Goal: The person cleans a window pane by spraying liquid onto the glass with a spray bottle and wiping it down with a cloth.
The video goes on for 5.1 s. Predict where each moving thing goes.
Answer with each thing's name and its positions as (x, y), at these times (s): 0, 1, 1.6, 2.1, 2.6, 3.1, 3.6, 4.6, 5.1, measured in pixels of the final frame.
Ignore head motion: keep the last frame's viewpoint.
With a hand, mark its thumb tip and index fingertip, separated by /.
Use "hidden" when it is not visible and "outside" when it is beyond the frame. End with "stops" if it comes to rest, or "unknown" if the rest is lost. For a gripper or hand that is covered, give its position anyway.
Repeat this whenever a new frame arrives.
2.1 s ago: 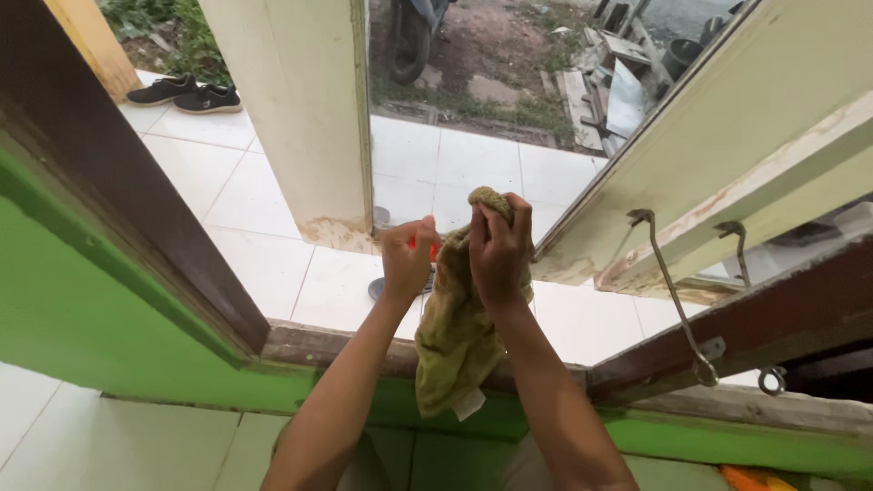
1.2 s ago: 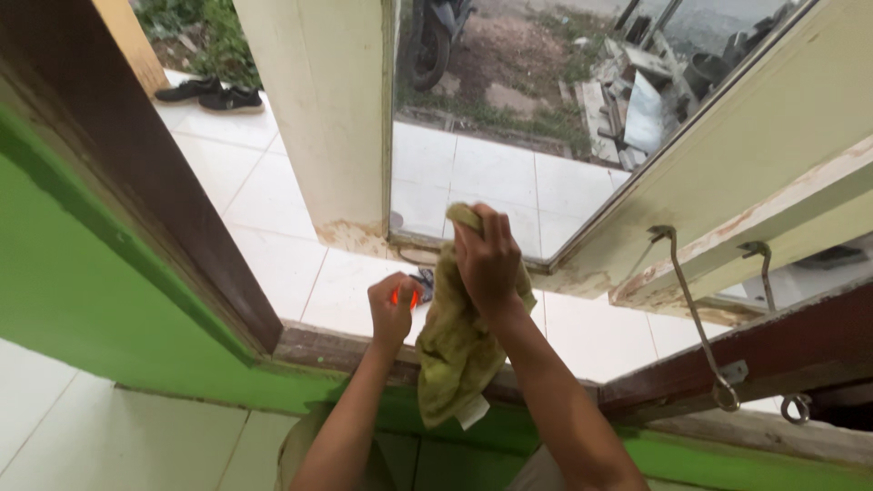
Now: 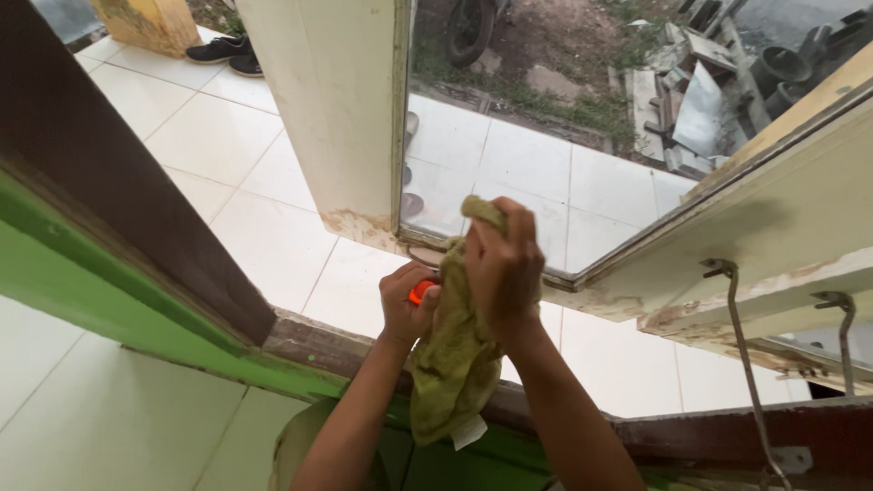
olive green cloth: (454, 341) (452, 350) (445, 348) (447, 345) (445, 355) (437, 355) stops
orange spray bottle: (420, 292) (411, 289) (406, 290) (409, 288) (407, 291) stops
left hand: (443, 285)/(435, 279) (430, 278)/(426, 278) (425, 273)/(423, 277) (428, 277)/(424, 279) (425, 278)/(424, 278) (416, 275)/(416, 278) (418, 276)/(416, 276) (404, 271)/(413, 280) (409, 274)/(416, 279)
right hand: (472, 218)/(475, 215) (451, 222)/(453, 221) (436, 213)/(448, 209) (459, 218)/(465, 216) (449, 227)/(449, 228) (410, 217)/(417, 210) (422, 216)/(438, 197) (417, 232)/(413, 206) (422, 209)/(427, 188)

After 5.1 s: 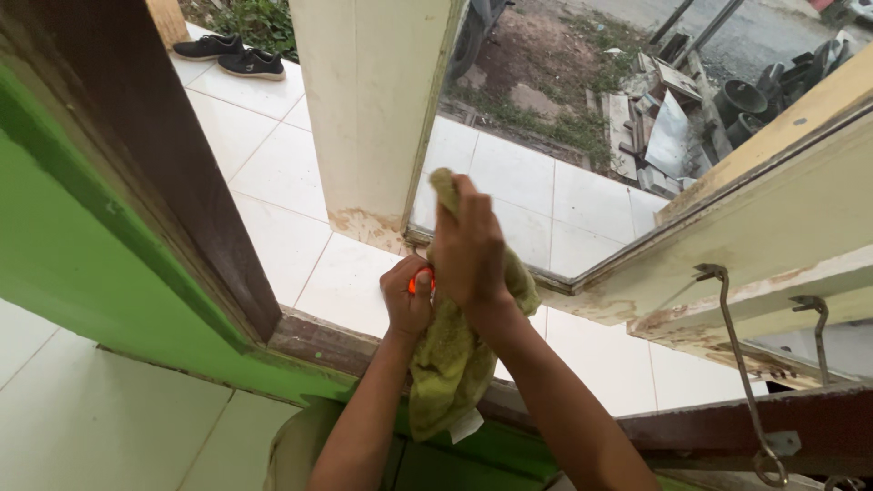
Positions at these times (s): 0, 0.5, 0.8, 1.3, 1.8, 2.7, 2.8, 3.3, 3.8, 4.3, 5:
olive green cloth: (453, 341) (457, 343) (480, 337) (504, 329) (491, 332) (507, 329) (504, 333) (517, 332) (511, 331) (502, 335) (499, 337)
orange spray bottle: (419, 284) (423, 284) (425, 286) (434, 287) (440, 291) (456, 295) (461, 298) (474, 300) (485, 306) stops
left hand: (428, 266)/(430, 272) (434, 267)/(436, 278) (442, 271)/(440, 276) (456, 276)/(445, 280) (463, 281)/(451, 284) (480, 288)/(463, 289) (489, 291)/(472, 288) (500, 298)/(478, 298) (510, 305)/(489, 301) (511, 305)/(492, 304) (511, 310)/(491, 308)
right hand: (441, 205)/(447, 185) (484, 232)/(492, 225) (537, 244)/(547, 228) (578, 257)/(612, 242) (549, 264)/(575, 247) (558, 275)/(612, 249) (555, 278)/(610, 253) (572, 278)/(624, 253) (547, 288)/(589, 258) (527, 279)/(552, 242) (539, 280)/(571, 237)

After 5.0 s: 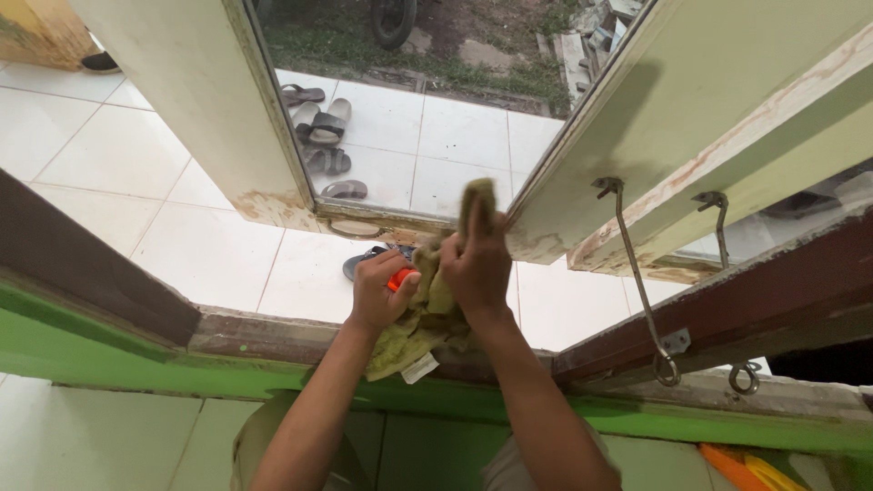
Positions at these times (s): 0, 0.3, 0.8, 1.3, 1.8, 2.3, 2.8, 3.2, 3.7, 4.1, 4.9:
orange spray bottle: (400, 280) (401, 278) (402, 281) (395, 278) (383, 276) (380, 295) (384, 283) (407, 280) stops
left hand: (422, 271)/(411, 274) (424, 269)/(405, 276) (426, 273)/(411, 280) (416, 269)/(403, 273) (390, 250)/(401, 269) (387, 275)/(401, 287) (383, 256)/(396, 275) (410, 247)/(416, 271) stops
right hand: (460, 238)/(478, 186) (469, 233)/(506, 186) (472, 238)/(505, 206) (448, 233)/(447, 193) (450, 218)/(450, 183) (457, 227)/(463, 195) (449, 230)/(446, 198) (451, 217)/(448, 182) (463, 212)/(478, 171) (467, 213)/(482, 167) (479, 195)/(497, 154)

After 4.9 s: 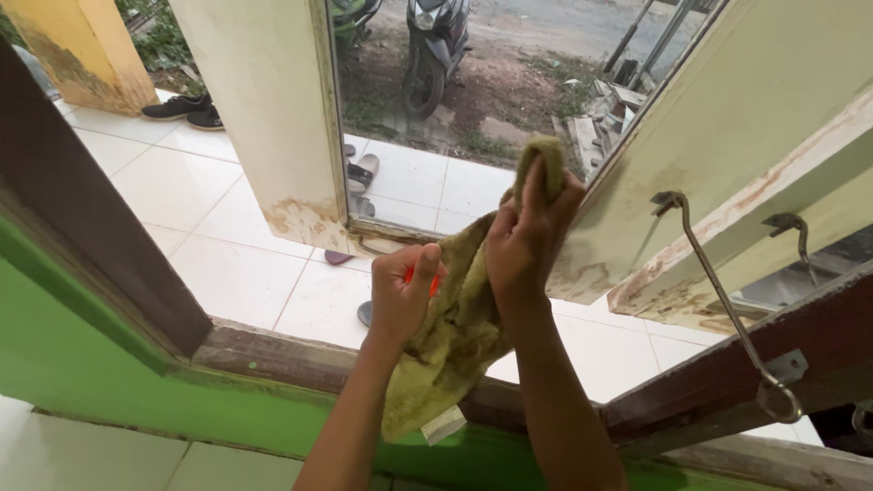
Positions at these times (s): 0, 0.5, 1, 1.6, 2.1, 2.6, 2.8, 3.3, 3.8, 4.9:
olive green cloth: (454, 314) (456, 315) (450, 331) (472, 318) (466, 317) (430, 335) (439, 318) (423, 341) (419, 330) (412, 340)
orange spray bottle: (428, 282) (425, 280) (435, 277) (471, 214) (444, 271) (404, 298) (399, 299) (397, 288) (395, 282) (393, 282)
left hand: (435, 245)/(439, 279) (428, 244)/(435, 277) (440, 240)/(444, 272) (464, 166)/(480, 211) (438, 233)/(454, 268) (399, 248)/(417, 287) (392, 250)/(412, 285) (387, 241)/(408, 279) stops
right hand: (513, 200)/(537, 151) (527, 211)/(562, 160) (485, 225)/(487, 179) (516, 225)/(536, 181) (518, 211)/(544, 165) (459, 204)/(455, 160) (493, 200)/(508, 153) (447, 207)/(440, 161) (454, 181)/(450, 130) (410, 189)/(402, 145)

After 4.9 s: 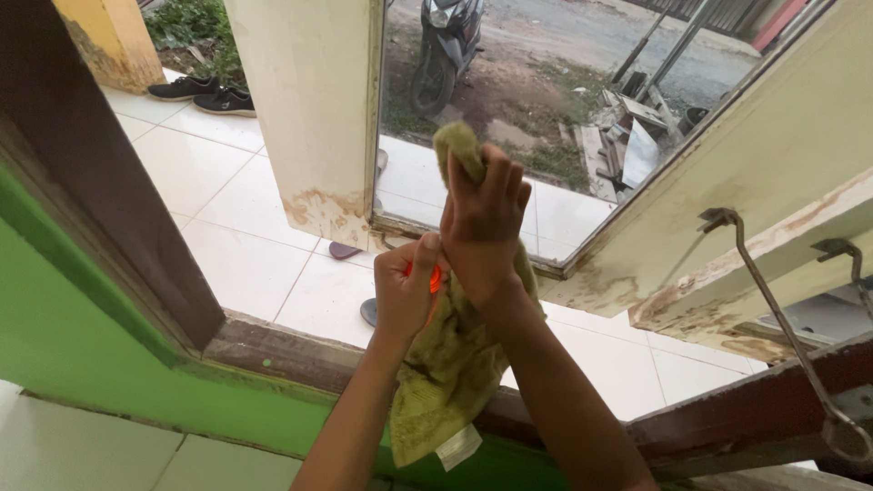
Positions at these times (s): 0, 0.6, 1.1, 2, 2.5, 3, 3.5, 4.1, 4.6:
olive green cloth: (450, 341) (466, 323) (451, 340) (450, 341) (450, 324) (445, 351) (464, 325) stops
orange spray bottle: (435, 281) (436, 284) (429, 281) (425, 280) (423, 276) (414, 280) (418, 284) (425, 296) (423, 294)
left hand: (430, 236)/(445, 273) (433, 235)/(448, 273) (425, 230)/(441, 268) (419, 228)/(435, 268) (416, 230)/(431, 270) (406, 225)/(426, 264) (410, 229)/(430, 265) (421, 234)/(437, 276) (417, 232)/(433, 277)
right hand: (458, 186)/(457, 141) (545, 197)/(576, 147) (468, 197)/(466, 152) (459, 192)/(450, 154) (506, 176)/(514, 128) (459, 197)/(449, 160) (549, 216)/(579, 177) (537, 222)/(557, 179) (530, 224)/(549, 182)

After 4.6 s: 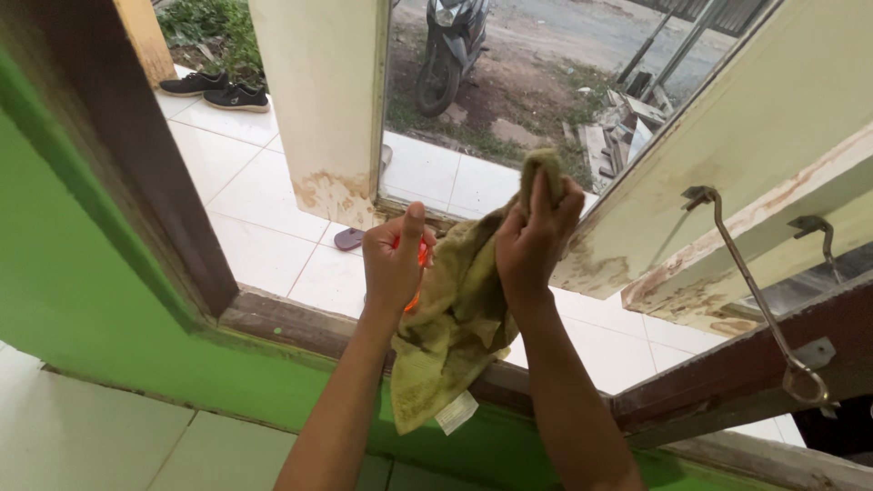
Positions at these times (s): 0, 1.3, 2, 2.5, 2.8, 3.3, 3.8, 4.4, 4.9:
olive green cloth: (460, 303) (423, 309) (414, 307) (421, 313) (424, 316) (438, 319) (437, 317) (424, 280) (400, 241)
orange spray bottle: (421, 265) (389, 252) (380, 233) (388, 239) (394, 248) (422, 217) (422, 219) (378, 240) (354, 211)
left hand: (416, 206)/(431, 250) (376, 194)/(399, 236) (363, 195)/(388, 231) (379, 200)/(395, 231) (381, 208)/(401, 240) (411, 170)/(432, 212) (417, 173)/(430, 215) (374, 204)/(391, 240) (358, 188)/(375, 216)
right hand: (523, 203)/(540, 161) (432, 166)/(418, 120) (415, 174)/(401, 133) (420, 184)/(412, 149) (458, 219)/(451, 184) (480, 230)/(486, 194) (482, 234)/(487, 197) (472, 174)/(485, 132) (454, 140)/(462, 103)

